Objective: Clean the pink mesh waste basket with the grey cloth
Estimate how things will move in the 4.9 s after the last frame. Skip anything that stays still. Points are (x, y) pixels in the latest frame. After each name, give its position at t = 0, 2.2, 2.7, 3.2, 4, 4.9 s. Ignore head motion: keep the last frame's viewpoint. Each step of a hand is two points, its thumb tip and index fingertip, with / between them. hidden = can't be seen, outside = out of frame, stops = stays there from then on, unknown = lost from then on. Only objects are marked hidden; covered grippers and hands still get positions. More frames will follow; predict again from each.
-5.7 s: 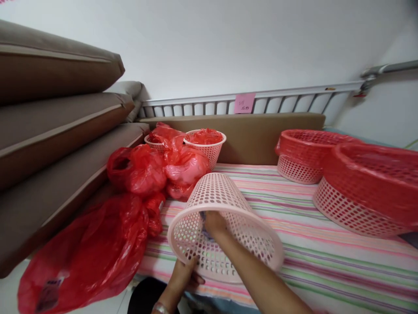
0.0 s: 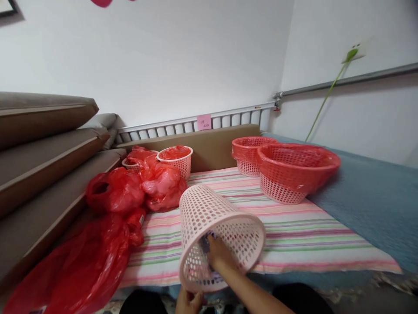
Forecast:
pink mesh waste basket: (214, 234) (204, 231) (202, 231) (204, 232) (208, 230) hidden
grey cloth: (207, 249) (197, 235) (182, 263) (191, 247) (213, 237) (210, 235)
left hand: (203, 283)/(200, 281) (187, 270)/(176, 256) (187, 271)/(179, 256) (189, 265)/(182, 255) (195, 272)/(189, 268) unknown
right hand: (210, 251)/(205, 242) (197, 229)/(194, 221) (183, 262)/(179, 247) (198, 253)/(194, 244) (215, 250)/(211, 242) (213, 245)/(209, 243)

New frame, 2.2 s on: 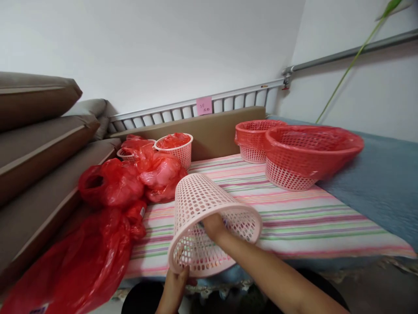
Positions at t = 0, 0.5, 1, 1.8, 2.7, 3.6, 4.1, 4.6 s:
pink mesh waste basket: (209, 222) (206, 223) (209, 223) (213, 221) hidden (219, 220) (219, 220) (215, 221)
grey cloth: (201, 226) (187, 255) (195, 239) (218, 228) (216, 226) (217, 230) (217, 230) (204, 248)
left hand: (192, 263)/(181, 247) (193, 264)/(183, 248) (195, 257)/(187, 246) (201, 265)/(195, 258) unknown
right hand: (201, 220)/(198, 212) (187, 254)/(183, 239) (203, 245)/(198, 236) (221, 240)/(216, 233) (219, 237)/(214, 235) (217, 243)/(221, 227) (224, 240)/(221, 229) (214, 260)/(206, 248)

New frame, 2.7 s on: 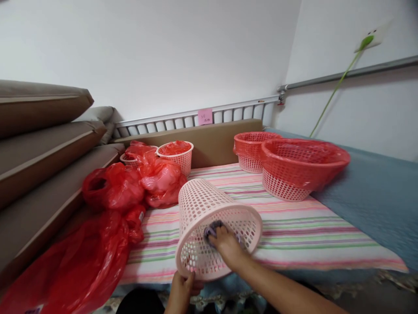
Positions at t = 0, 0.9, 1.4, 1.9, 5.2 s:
pink mesh waste basket: hidden (216, 225) (216, 225) (212, 226) (209, 219)
grey cloth: (213, 231) (214, 235) (214, 235) (201, 252) hidden
right hand: (216, 242)/(211, 240) (214, 249)/(218, 233) (220, 246)/(218, 235) (210, 265)/(203, 253) unknown

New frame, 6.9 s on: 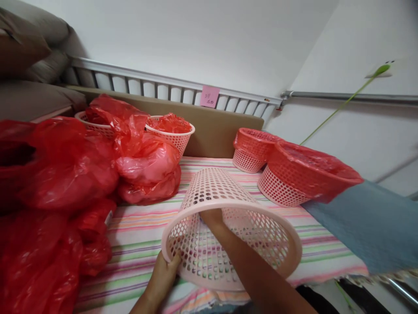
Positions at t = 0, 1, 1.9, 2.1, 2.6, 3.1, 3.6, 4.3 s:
pink mesh waste basket: (224, 229) (220, 224) (220, 225) (227, 228) (217, 212) stops
grey cloth: hidden (199, 211) (211, 257) (212, 254) (193, 224) (198, 220) (197, 241) (196, 229)
left hand: (182, 246)/(183, 235) (177, 242)/(178, 231) (177, 245)/(180, 233) (184, 252)/(188, 248) (169, 249)/(177, 247) (179, 251)/(185, 244) (181, 251)/(186, 248) (181, 251)/(187, 247)
right hand: (200, 205)/(201, 199) (200, 206)/(200, 201) (215, 268)/(214, 245) (215, 262)/(215, 243) (194, 226)/(194, 216) (192, 207)/(192, 201) (203, 248)/(199, 233) (194, 221)/(194, 211)

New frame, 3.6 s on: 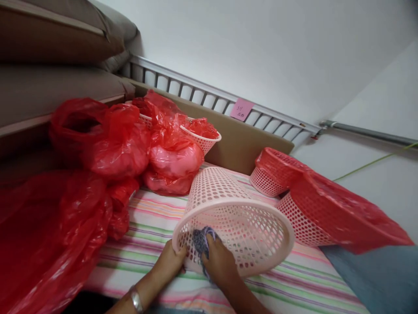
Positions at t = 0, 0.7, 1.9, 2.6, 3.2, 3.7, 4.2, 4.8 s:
grey cloth: (203, 242) (204, 231) (206, 220) (201, 233) (206, 223) (205, 251) (207, 219) (204, 251)
left hand: (189, 245)/(193, 244) (190, 245)/(195, 243) (191, 244)/(193, 243) (190, 241)/(193, 244) (195, 248)/(196, 253) (191, 247)/(192, 256) (192, 247)/(193, 251) (193, 244)/(194, 257)
right hand: (208, 251)/(206, 236) (204, 223)/(205, 214) (203, 200)/(204, 194) (204, 242)/(205, 229) (204, 210)/(205, 204) (209, 261)/(210, 246) (206, 201)/(204, 197) (209, 263)/(208, 244)

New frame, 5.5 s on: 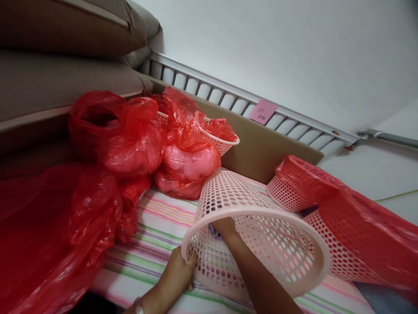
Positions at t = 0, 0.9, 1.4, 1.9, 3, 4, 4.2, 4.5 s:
pink mesh waste basket: (247, 233) (248, 233) (242, 235) (253, 247) (249, 241) stops
grey cloth: (214, 230) (208, 241) (204, 248) (215, 245) (213, 241) (218, 261) (219, 240) (219, 231)
left hand: (198, 250)/(200, 258) (197, 247)/(203, 250) (197, 247)/(197, 255) (191, 246)/(196, 251) (200, 257)/(202, 260) (200, 256)/(204, 259) (197, 256)/(204, 261) (194, 251)/(200, 257)
right hand: (212, 213)/(212, 208) (212, 206)/(210, 202) (208, 255)/(206, 237) (218, 251)/(218, 237) (216, 248)/(216, 234) (224, 271)/(221, 251) (219, 224)/(220, 217) (215, 210)/(216, 208)

